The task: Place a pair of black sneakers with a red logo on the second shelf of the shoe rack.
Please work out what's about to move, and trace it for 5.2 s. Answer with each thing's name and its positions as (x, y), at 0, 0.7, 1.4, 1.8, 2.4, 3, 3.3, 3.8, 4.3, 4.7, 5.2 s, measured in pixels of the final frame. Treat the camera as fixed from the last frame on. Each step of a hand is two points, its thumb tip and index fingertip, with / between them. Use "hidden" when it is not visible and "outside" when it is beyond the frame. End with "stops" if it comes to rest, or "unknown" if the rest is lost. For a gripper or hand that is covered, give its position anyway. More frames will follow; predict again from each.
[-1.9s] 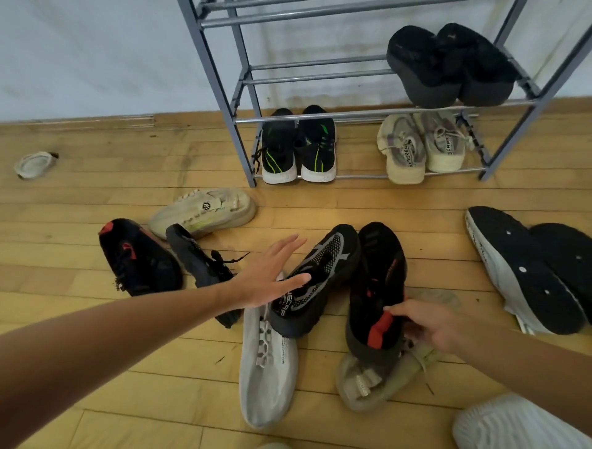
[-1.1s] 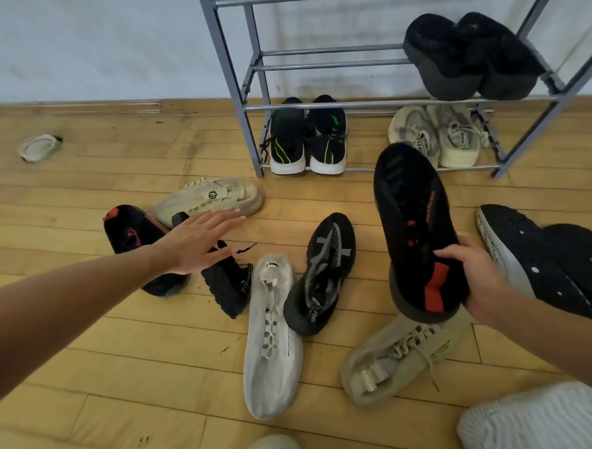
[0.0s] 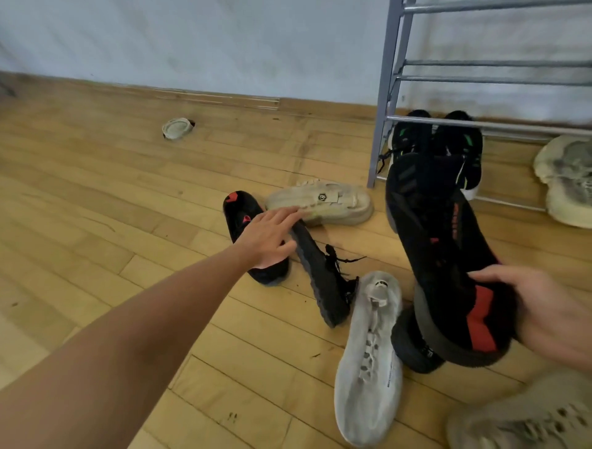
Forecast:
black sneaker with red heel tab: (449, 259) (431, 272) (437, 279) (439, 270) (486, 286) (533, 350) (531, 348) outside outside (533, 91) (513, 79)
black sneaker with red heel tab: (248, 230) (250, 230) (234, 236) (245, 233) (343, 246) (458, 328) (456, 326) (501, 196) (507, 146) (449, 99) (454, 79)
left hand: (295, 238)/(305, 209) (266, 268)/(295, 240) (257, 272)/(270, 240) (282, 224)/(263, 211) (384, 185)/(372, 199) (472, 321)/(437, 282) (447, 331)/(445, 314) (475, 214)/(445, 159) (480, 157)/(470, 109) (430, 86)/(425, 75) (438, 83)/(450, 80)
right hand: (465, 280)/(443, 261) (447, 292)/(430, 269) (456, 299)/(440, 274) (461, 293)/(445, 270) (515, 318)/(495, 288) (552, 386)/(544, 356) (549, 383)/(542, 354) outside outside (558, 89)/(561, 86) (541, 81)/(531, 80)

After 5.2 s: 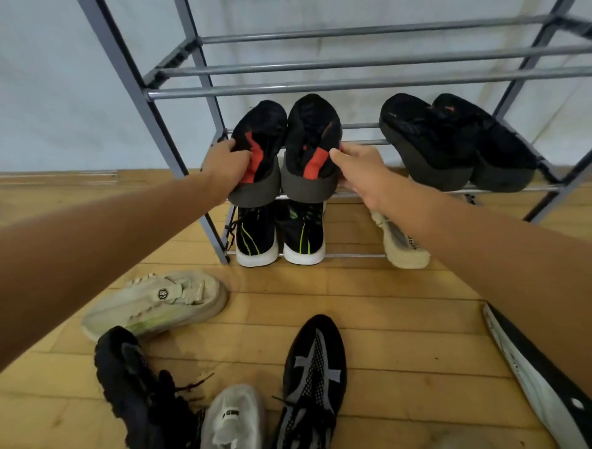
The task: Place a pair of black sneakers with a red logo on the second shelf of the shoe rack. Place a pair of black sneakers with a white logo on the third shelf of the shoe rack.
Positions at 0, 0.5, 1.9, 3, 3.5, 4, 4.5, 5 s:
black sneaker with red heel tab: (311, 148) (311, 168) stops
black sneaker with red heel tab: (257, 153) (253, 169) stops
black sneaker with white logo: (312, 384) (312, 384) (424, 356) (406, 362) (344, 354) (322, 350) (325, 350) (330, 354)
black sneaker with white logo: (143, 393) (143, 393) (143, 393) (143, 393) (143, 393) (143, 393) (154, 447) outside
left hand: (244, 156)/(256, 152) (286, 223)/(277, 182) (455, 419)/(425, 338) (412, 433)/(380, 365) (331, 406)/(318, 359) (277, 387)/(275, 347) (171, 387)/(148, 340) outside/(101, 381)
right hand: (330, 150)/(327, 147) (356, 192)/(356, 170) (467, 413)/(480, 364) (420, 444)/(420, 358) (355, 422)/(352, 353) (339, 422)/(340, 352) (347, 424)/(347, 353) (352, 424)/(350, 356)

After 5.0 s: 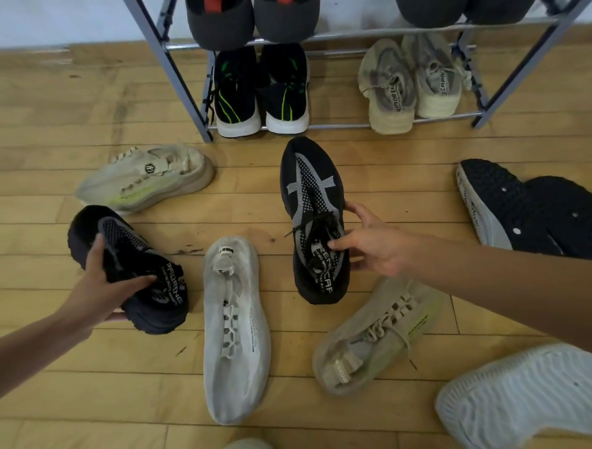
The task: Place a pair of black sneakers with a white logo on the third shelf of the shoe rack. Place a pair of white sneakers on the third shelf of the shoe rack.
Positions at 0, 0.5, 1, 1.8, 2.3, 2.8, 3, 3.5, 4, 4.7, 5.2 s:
black sneaker with white logo: (314, 220) (315, 223) (318, 225) (352, 187) (401, 45) outside outside outside outside hidden hidden
black sneaker with white logo: (130, 268) (132, 269) (110, 241) (284, 184) (271, 57) outside outside outside outside hidden hidden
left hand: (151, 279)/(107, 231) (154, 282)/(121, 240) (139, 269)/(99, 214) (286, 233)/(276, 133) unknown
right hand: (328, 249)/(329, 204) (329, 252)/(330, 206) (331, 253)/(330, 208) (362, 223)/(366, 167) (403, 123)/(427, 38) outside outside outside outside (341, 275)/(322, 262) (345, 276)/(326, 264)

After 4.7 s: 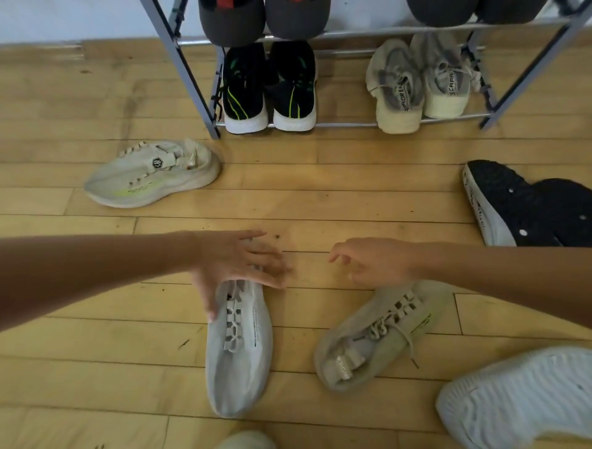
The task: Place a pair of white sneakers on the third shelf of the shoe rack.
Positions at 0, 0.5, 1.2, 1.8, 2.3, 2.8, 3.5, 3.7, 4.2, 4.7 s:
white sneaker: (238, 333) (247, 334) (457, 257) (513, 356) (505, 351) (464, 247) (441, 258) (447, 264) (441, 265) (418, 268)
white sneaker: (518, 396) (518, 396) (518, 396) (518, 396) (526, 416) (518, 321) (485, 387) (490, 383) (568, 348) (479, 279)
left hand: (215, 321)/(287, 281) (223, 291)/(262, 285) (387, 297)/(369, 225) (429, 324)/(429, 325) (428, 317)/(432, 320) (400, 227)/(404, 228) (390, 239)/(397, 243) (397, 245)/(406, 249) (396, 246)/(406, 252) (387, 253)/(394, 256)
right hand: (345, 272)/(326, 259) (349, 273)/(330, 261) (468, 232)/(451, 199) (535, 334)/(520, 331) (541, 425)/(511, 383) (553, 343)/(562, 321) (507, 381)/(520, 379) (517, 381)/(518, 377) (578, 387)/(534, 356) (483, 294)/(483, 296)

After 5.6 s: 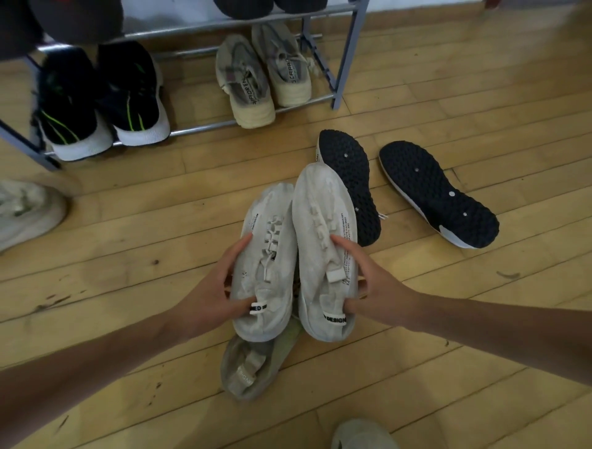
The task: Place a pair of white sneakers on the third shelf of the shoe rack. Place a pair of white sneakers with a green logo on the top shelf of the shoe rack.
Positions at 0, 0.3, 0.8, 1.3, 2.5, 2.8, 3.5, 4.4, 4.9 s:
white sneaker: (266, 262) (257, 194) (181, 15) outside outside stops
white sneaker: (325, 252) (326, 182) outside outside outside stops
white sneaker with green logo and black sole: (352, 183) (352, 183) (352, 183) (352, 183) (352, 183) (353, 180) (367, 154) (370, 188) (376, 188)
white sneaker with green logo and black sole: (438, 194) (438, 194) (438, 194) (438, 194) (438, 194) (437, 180) (429, 154) (420, 187) (424, 180)
left hand: (270, 303)/(255, 229) (259, 234)/(234, 162) (175, 34)/outside outside (333, 76)/(349, 20) (378, 214)/(325, 186) (350, 192)/(348, 141) (363, 192)/(350, 198) (360, 200)/(384, 164)
right hand: (329, 304)/(327, 235) (329, 233)/(333, 152) (306, 14)/outside outside outside (401, 208)/(418, 156) (424, 157)/(409, 159) (413, 192)/(417, 196) (398, 218)/(426, 171)

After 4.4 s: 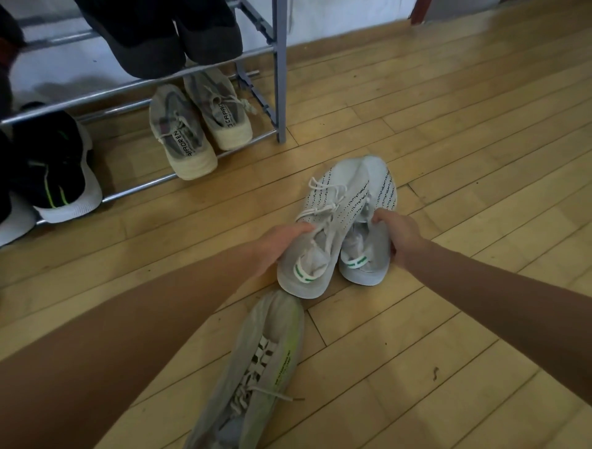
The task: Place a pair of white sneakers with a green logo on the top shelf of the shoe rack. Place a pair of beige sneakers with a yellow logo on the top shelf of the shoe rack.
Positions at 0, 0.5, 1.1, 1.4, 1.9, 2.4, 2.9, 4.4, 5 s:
white sneaker with green logo and black sole: (320, 230) (323, 234) (280, 197) (236, 164) hidden hidden hidden hidden hidden
white sneaker with green logo and black sole: (370, 222) (372, 216) (355, 198) (319, 162) hidden hidden hidden hidden hidden
beige sneaker with yellow logo: outside outside outside outside outside hidden hidden outside (137, 344)
left hand: (318, 230)/(309, 236) (314, 242)/(333, 199) (279, 216)/(279, 171) (249, 192)/(243, 133) unknown
right hand: (370, 219)/(376, 221) (360, 250)/(379, 196) (354, 236)/(373, 171) (330, 215)/(348, 131) unknown

